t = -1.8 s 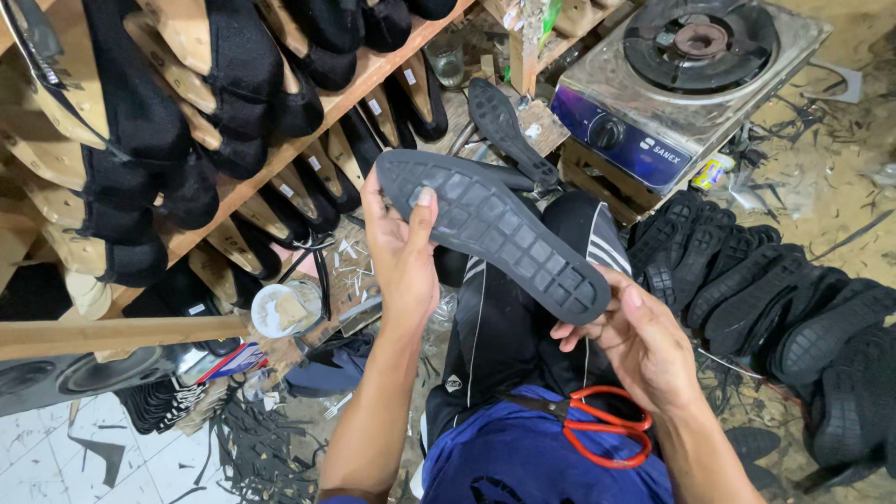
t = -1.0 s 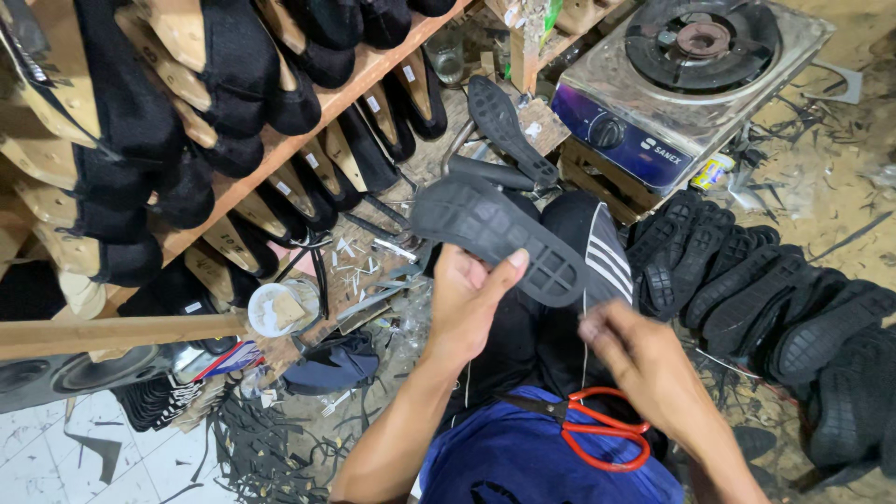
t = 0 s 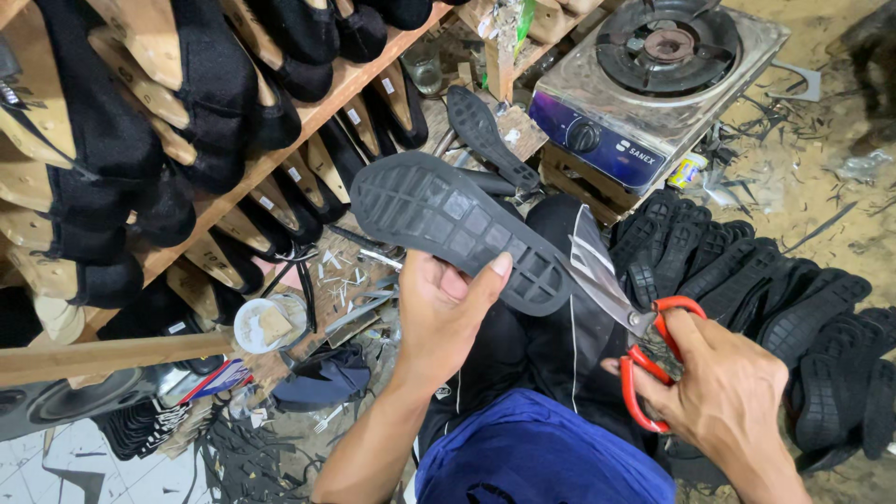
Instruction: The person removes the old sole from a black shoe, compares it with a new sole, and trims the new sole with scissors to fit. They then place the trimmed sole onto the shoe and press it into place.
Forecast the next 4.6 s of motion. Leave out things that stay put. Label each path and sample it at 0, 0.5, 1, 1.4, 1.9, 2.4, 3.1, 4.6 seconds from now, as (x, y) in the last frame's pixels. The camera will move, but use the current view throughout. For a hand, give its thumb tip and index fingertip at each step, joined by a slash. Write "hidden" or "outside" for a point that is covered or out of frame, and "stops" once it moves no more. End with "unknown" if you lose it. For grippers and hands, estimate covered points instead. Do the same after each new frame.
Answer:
black rubber sole: (459, 232) (460, 232) (518, 294) (488, 311) (482, 264) (502, 262) (468, 288) (636, 297)
red-handled scissors: (641, 329) (639, 327) (575, 252) (482, 136) (489, 130) stops
black rubber sole: (490, 139) (490, 139) (490, 139) (490, 139) (490, 139) (490, 139) (473, 145) (639, 318)
left hand: (501, 265)/(472, 219) (497, 263)/(471, 217) (530, 334)/(527, 305) (498, 346)/(485, 308) (491, 300)/(485, 262) (487, 260)/(476, 234) (462, 287)/(446, 265) (527, 309)/(511, 253)
right hand: (611, 365)/(664, 322) (615, 366)/(666, 325) (575, 269)/(591, 256) (480, 146)/(504, 138) (514, 238)/(489, 251) (539, 262)/(522, 251) (501, 149)/(497, 153) (653, 387)/(642, 353)

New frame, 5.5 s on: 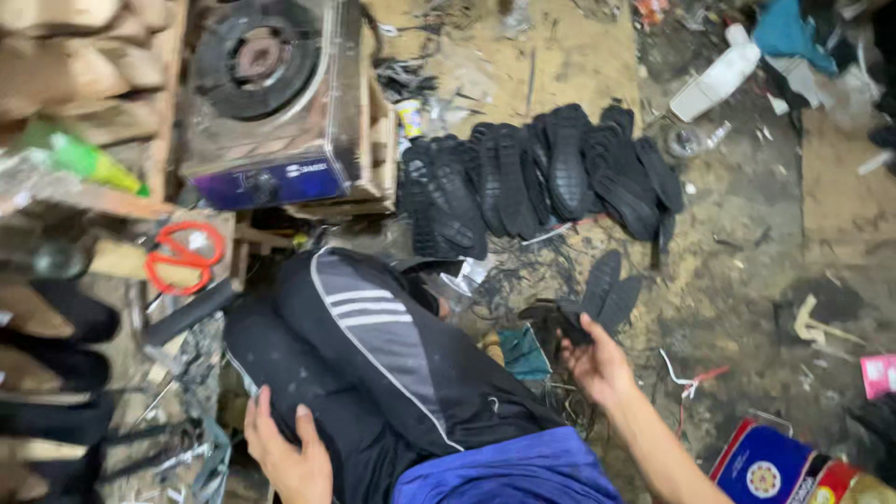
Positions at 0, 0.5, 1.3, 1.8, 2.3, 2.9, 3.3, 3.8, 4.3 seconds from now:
black rubber sole: (557, 322) (681, 168) (646, 160) (646, 160) hidden hidden hidden hidden hidden
black rubber sole: (563, 328) (672, 173) (640, 169) (640, 169) hidden hidden hidden hidden hidden
black pointed rubber sole: hidden hidden (573, 151) (491, 175) (300, 328) (230, 371) (195, 375) (160, 395) (193, 397)
black pointed rubber sole: hidden hidden (559, 154) (482, 179) (302, 336) (307, 316) (310, 319) (311, 310) (309, 309)
left hand: (303, 410)/(263, 388) (309, 403)/(271, 382) (391, 284)/(381, 260) (376, 284)/(411, 263) (291, 377)/(306, 332) (242, 404)/(221, 372) (208, 412)/(189, 384) (132, 379)/(80, 373) (58, 305)/outside
right hand: (583, 316)/(569, 319) (664, 209)/(643, 226) (549, 158)/(565, 135) (501, 226)/(478, 199) (346, 350)/(329, 314) (345, 337)/(322, 295) (345, 336)/(321, 304) (335, 306)/(312, 283) (330, 307)/(307, 284)

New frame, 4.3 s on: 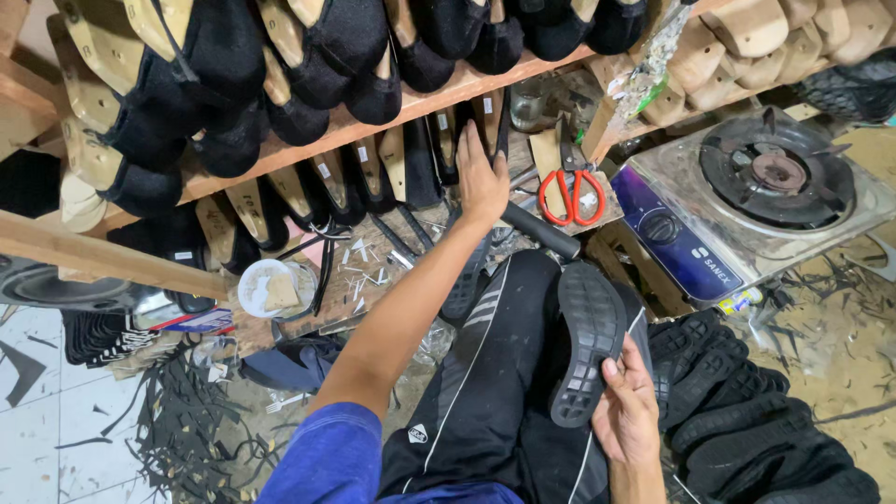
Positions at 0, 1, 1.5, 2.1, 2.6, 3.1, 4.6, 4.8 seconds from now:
black pointed rubber sole: (468, 273) (434, 242) (394, 241) stops
black pointed rubber sole: (588, 340) (591, 343) (591, 340) (598, 346) (625, 345) (651, 389) (496, 363) (495, 364)
black shoe on wooden last: (447, 143) (447, 143) (447, 143) (462, 126) (511, 360) (524, 330) (471, 353) (471, 353)
left hand: (503, 148)/(470, 111) (429, 212)/(423, 196) (477, 168)/(467, 138) (478, 110)/(471, 120) (469, 343)/(485, 313) (542, 328)/(526, 268) (485, 320)/(487, 283) (483, 322)/(488, 288)
right hand: (606, 363)/(608, 328) (609, 365)/(612, 325) (606, 363)/(609, 323) (616, 368)/(618, 329) (662, 374)/(648, 327) (650, 389)/(652, 363) (521, 367)/(523, 357) (520, 369)/(523, 357)

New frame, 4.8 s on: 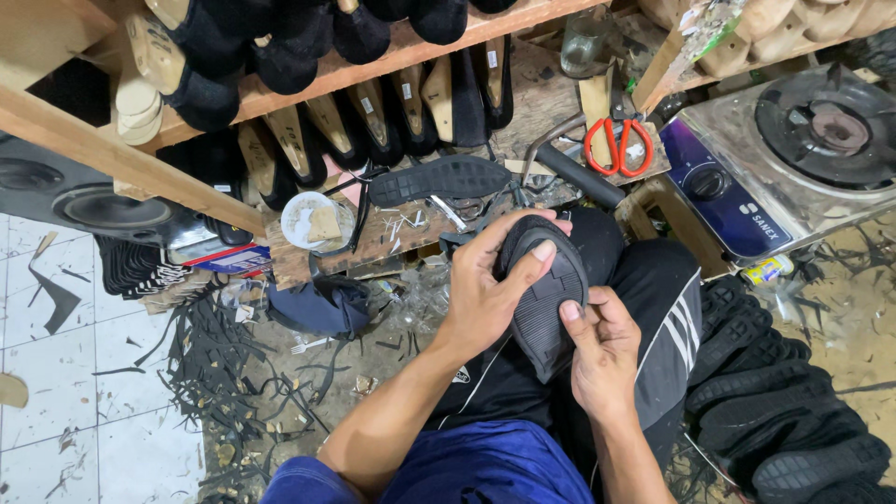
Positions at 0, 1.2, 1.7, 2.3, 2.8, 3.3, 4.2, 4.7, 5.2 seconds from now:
black pointed rubber sole: (547, 297) (499, 253) (489, 241) (481, 247) (472, 261) (474, 263) (579, 346) stops
black shoe on wooden last: (529, 280) (507, 250) (498, 238) (491, 243) (486, 255) (489, 256) (584, 334) stops
left hand: (546, 249)/(551, 216) (460, 183)/(455, 155) (438, 172)/(432, 161) (419, 182)/(416, 171) (405, 197)/(404, 183) (409, 199)/(408, 185) (597, 304)/(602, 269) (609, 286)/(612, 264) (623, 287)/(629, 273)
right hand: (567, 306)/(570, 296) (514, 326)/(532, 295) (524, 319)/(551, 288) (523, 315)/(544, 290) (516, 338)/(535, 311) (514, 334)/(535, 314) (565, 421)/(574, 359) (562, 409)/(588, 334) (568, 406)/(595, 318)

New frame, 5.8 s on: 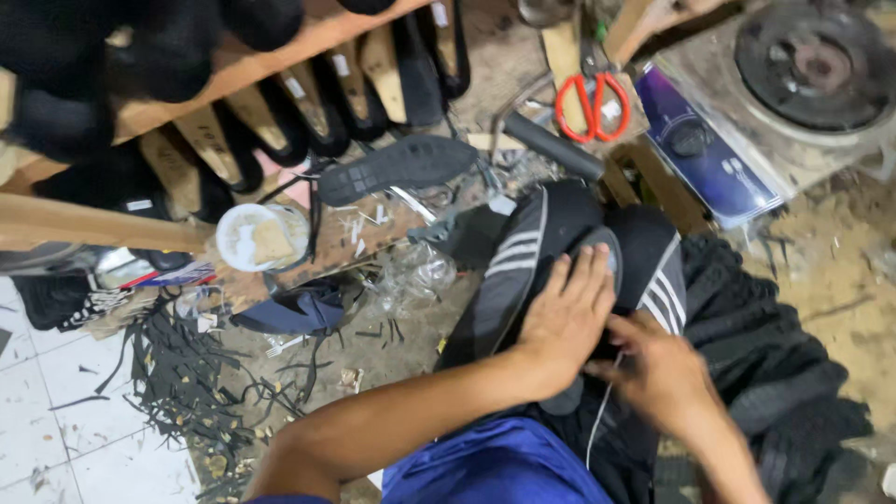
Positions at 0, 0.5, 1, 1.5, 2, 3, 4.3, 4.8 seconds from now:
black pointed rubber sole: (398, 168) (395, 165) (403, 160) (405, 160) (368, 175) stops
black pointed rubber sole: (581, 319) (577, 288) (577, 283) (574, 279) (589, 282) (649, 322) (649, 325) (639, 352)
black shoe on wooden last: (577, 319) (573, 289) (572, 284) (569, 280) (583, 283) (638, 316) (633, 318) (623, 340)
thin marking pen: hidden hidden hidden hidden (502, 125) (589, 401) (593, 388) (608, 356)
left hand: (587, 325)/(605, 264) (606, 314)/(621, 263) (607, 314)/(623, 262) (602, 314)/(618, 267) (608, 309)/(626, 258) (622, 416)/(675, 388) (618, 418)/(671, 392) (620, 393)/(675, 353)
right hand: (590, 371)/(595, 314) (474, 164)/(464, 130) (467, 132)/(482, 135) (463, 171)/(468, 149) (496, 133)/(483, 112) (598, 415)/(578, 392) (634, 384)/(596, 379) (646, 372)/(606, 358)

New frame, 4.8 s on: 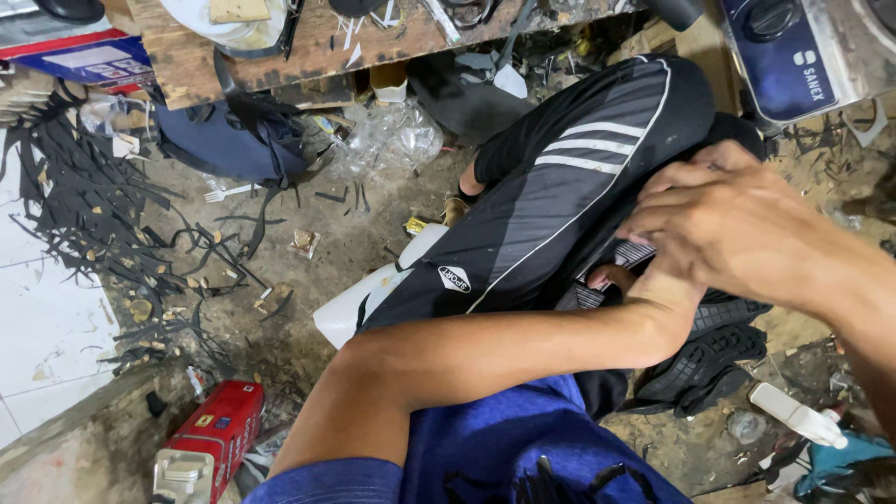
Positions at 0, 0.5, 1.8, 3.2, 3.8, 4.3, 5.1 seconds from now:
black pointed rubber sole: (637, 249) (639, 239) (639, 240) (652, 237) (655, 227) (650, 226) (631, 244)
black shoe on wooden last: (623, 235) (625, 229) (629, 233) (639, 228) (645, 217) (644, 220) (627, 242)
thin marking pen: (630, 235) (615, 248) (618, 250) (751, 146) (809, 144) (824, 156) (747, 236)
left hand: (607, 285)/(670, 257) (593, 297)/(651, 277) (583, 303)/(656, 281) (675, 263)/(712, 205) (671, 257)/(701, 213) (657, 251)/(688, 212) (622, 245)/(688, 207)
right hand: (672, 254)/(625, 238) (646, 262)/(623, 249) (653, 261)/(626, 247) (761, 152)/(737, 148) (808, 149)/(777, 150) (810, 160)/(795, 161) (739, 237)/(736, 230)

